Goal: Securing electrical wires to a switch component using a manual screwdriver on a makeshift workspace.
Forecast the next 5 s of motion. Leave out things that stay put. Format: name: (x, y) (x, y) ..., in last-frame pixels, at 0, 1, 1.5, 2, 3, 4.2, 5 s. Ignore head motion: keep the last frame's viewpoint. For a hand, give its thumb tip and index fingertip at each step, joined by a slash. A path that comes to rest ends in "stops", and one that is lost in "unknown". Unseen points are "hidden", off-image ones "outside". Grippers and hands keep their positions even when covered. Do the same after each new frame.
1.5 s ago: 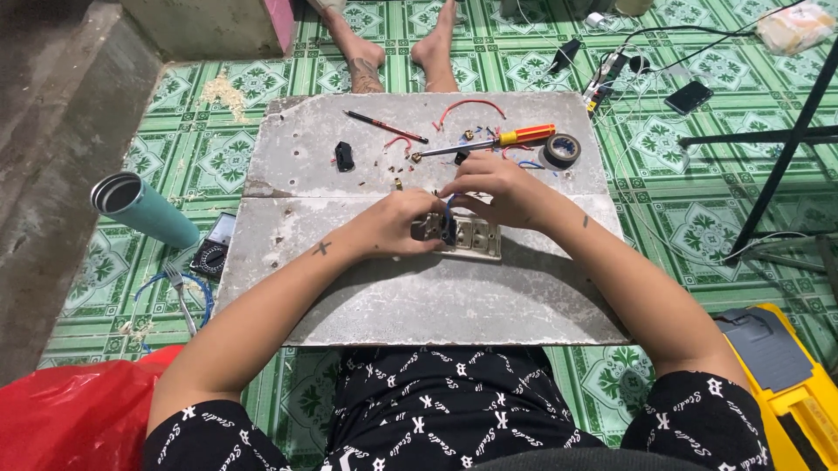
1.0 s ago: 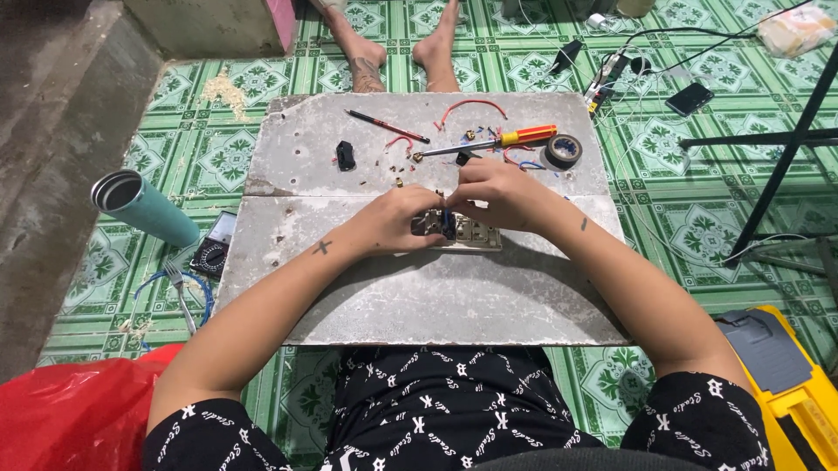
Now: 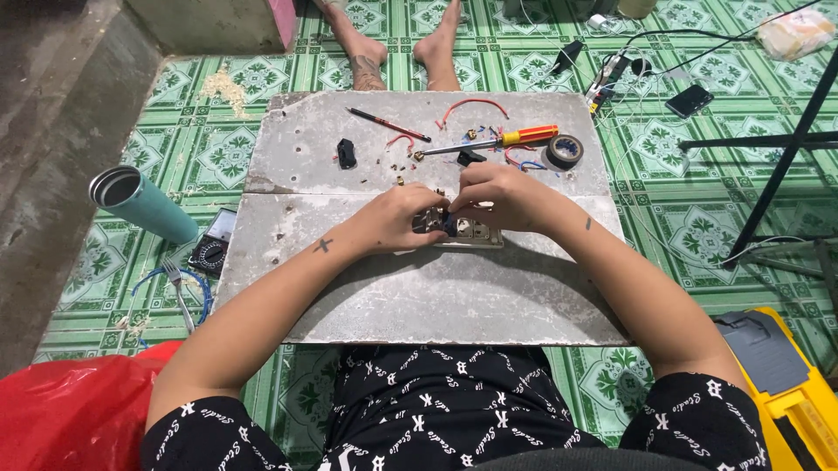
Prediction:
short blue wire: (445, 215) (452, 197) (453, 191) (453, 192) (452, 189) (448, 199) (444, 210)
left hand: (442, 236)/(444, 207) (444, 218)/(451, 190) (442, 205)/(448, 197) (438, 201)/(443, 200) (440, 205)/(439, 192) (440, 203)/(443, 205) (439, 237)/(449, 205)
right hand: (456, 211)/(460, 211) (462, 190)/(464, 189) (464, 186)/(462, 181) (463, 185)/(461, 182) (465, 180)/(463, 181) (466, 184)/(460, 191) (457, 205)/(454, 209)

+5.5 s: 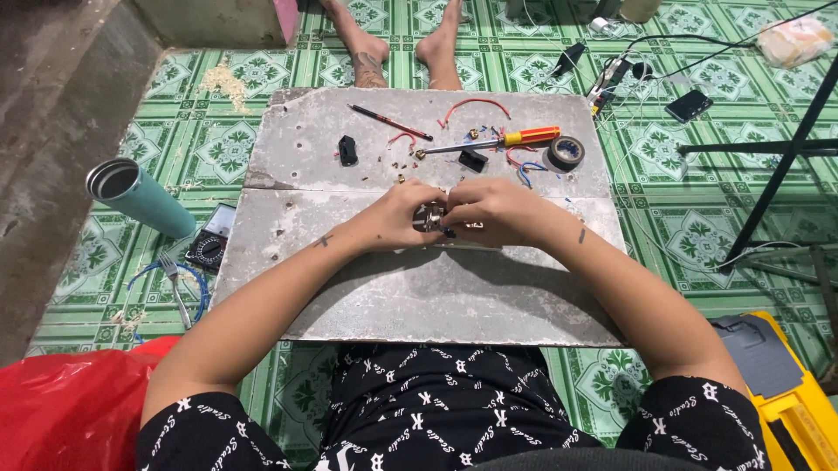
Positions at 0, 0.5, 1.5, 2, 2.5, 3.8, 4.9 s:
white switch plate with black switch: (453, 229) (463, 225) (458, 173) (454, 172) (450, 166) (449, 194) (449, 195)
short blue wire: (448, 209) (449, 210) (421, 159) (415, 158) (412, 153) (440, 171) (441, 176)
left hand: (440, 238)/(446, 210) (444, 232)/(445, 206) (434, 194)/(430, 169) (431, 191)/(423, 174) (430, 188)/(419, 173) (437, 204)/(432, 185) (437, 206)/(433, 188)
right hand: (454, 221)/(452, 224) (470, 199)/(453, 201) (474, 185)/(471, 159) (467, 193)/(464, 157) (482, 173)/(474, 158) (462, 198)/(460, 198) (462, 197)/(457, 194)

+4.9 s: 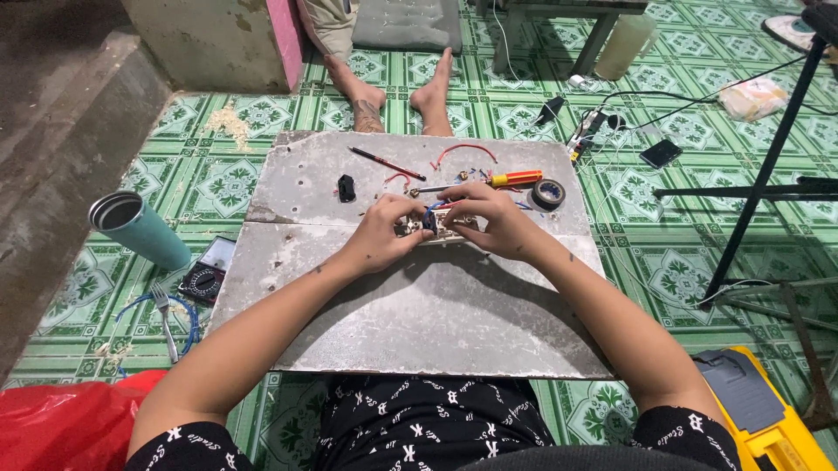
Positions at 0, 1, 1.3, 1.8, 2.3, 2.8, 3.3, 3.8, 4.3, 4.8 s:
white switch plate with black switch: (441, 225) (441, 218) (440, 212) (438, 212) (435, 213) (435, 215) (436, 214) (437, 213) (437, 212) (441, 197)
short blue wire: (433, 207) (432, 202) (429, 195) (428, 193) (430, 193) (436, 202) (438, 204) (438, 204) (437, 200) (409, 182)
left hand: (429, 236)/(425, 218) (420, 230)/(420, 214) (422, 223)/(418, 210) (424, 221)/(418, 209) (426, 221)/(419, 210) (428, 224)/(425, 210) (430, 226)/(428, 211) (427, 226)/(427, 212) (430, 226)/(428, 211) (424, 209)/(418, 198)
right hand: (453, 227)/(448, 224) (450, 228)/(446, 225) (448, 223)/(447, 218) (453, 208)/(451, 201) (451, 217)/(447, 211) (447, 223)/(443, 216) (446, 226)/(445, 224) (444, 225)/(448, 223) (451, 222)/(452, 222) (491, 169)/(496, 171)

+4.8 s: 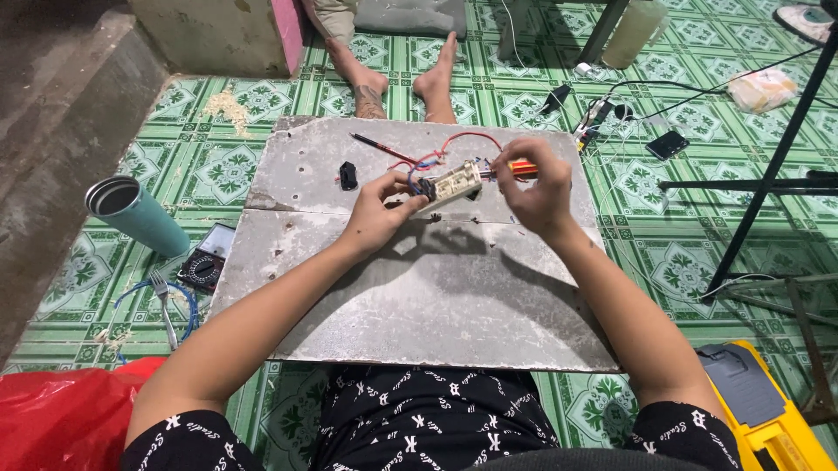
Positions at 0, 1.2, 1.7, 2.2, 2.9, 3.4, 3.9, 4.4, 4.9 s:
white switch plate with black switch: (445, 187) (433, 172) (436, 177) (438, 180) (442, 185) stops
red and yellow screwdriver: (511, 170) (498, 139) (510, 147) (529, 134) (507, 146) (498, 164) (503, 163) (489, 169) (483, 168)
short blue wire: (412, 171) (396, 158) (400, 160) (402, 165) (408, 167) stops
left hand: (427, 199)/(421, 187) (417, 186)/(408, 175) (420, 190)/(413, 176) (423, 192)/(416, 179) (424, 198)/(418, 185) stops
right hand: (496, 159)/(502, 161) (505, 149)/(498, 134) (517, 142)/(500, 154) (538, 128)/(521, 144) (514, 144)/(500, 163) (494, 157)/(486, 160) (514, 141)/(504, 151) (494, 150)/(487, 166) (486, 160)/(480, 178)

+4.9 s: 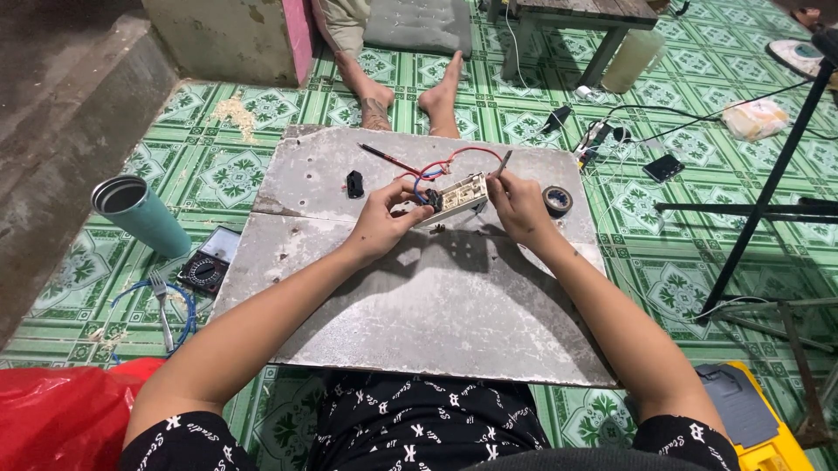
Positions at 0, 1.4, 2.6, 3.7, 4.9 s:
red and yellow screwdriver: (495, 181) (521, 203) (516, 196) (509, 197) (488, 208)
right hand: (493, 174)/(486, 191) (527, 156)/(519, 166) (523, 156)/(508, 171) (524, 159)/(509, 181) (484, 184)/(472, 211)

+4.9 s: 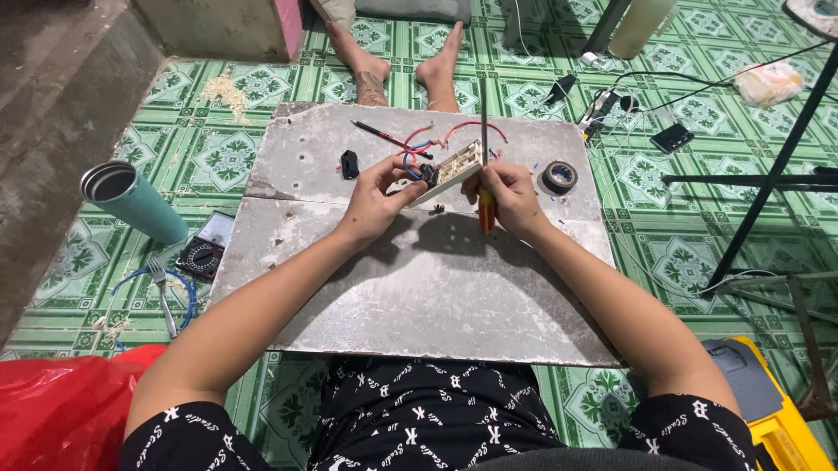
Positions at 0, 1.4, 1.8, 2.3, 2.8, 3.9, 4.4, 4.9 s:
white switch plate with black switch: (448, 171) (445, 166) (440, 167) (441, 165) (443, 165) (459, 184) stops
red and yellow screwdriver: (486, 190) (489, 176) (514, 139) (529, 135) (550, 126) (583, 138) (547, 156) (537, 158)
short blue wire: (407, 154) (404, 153) (400, 151) (400, 150) (403, 150) (412, 181) stops
left hand: (426, 186)/(418, 175) (424, 182)/(416, 173) (421, 180)/(413, 171) (423, 179)/(415, 171) (420, 187)/(415, 169) (427, 208)/(421, 193) stops
right hand: (482, 165)/(470, 193) (477, 178)/(473, 148) (503, 150)/(536, 110) (516, 150)/(527, 105) (563, 154)/(530, 50) (622, 143)/(681, 71) (589, 167)/(617, 108) (582, 169)/(600, 116)

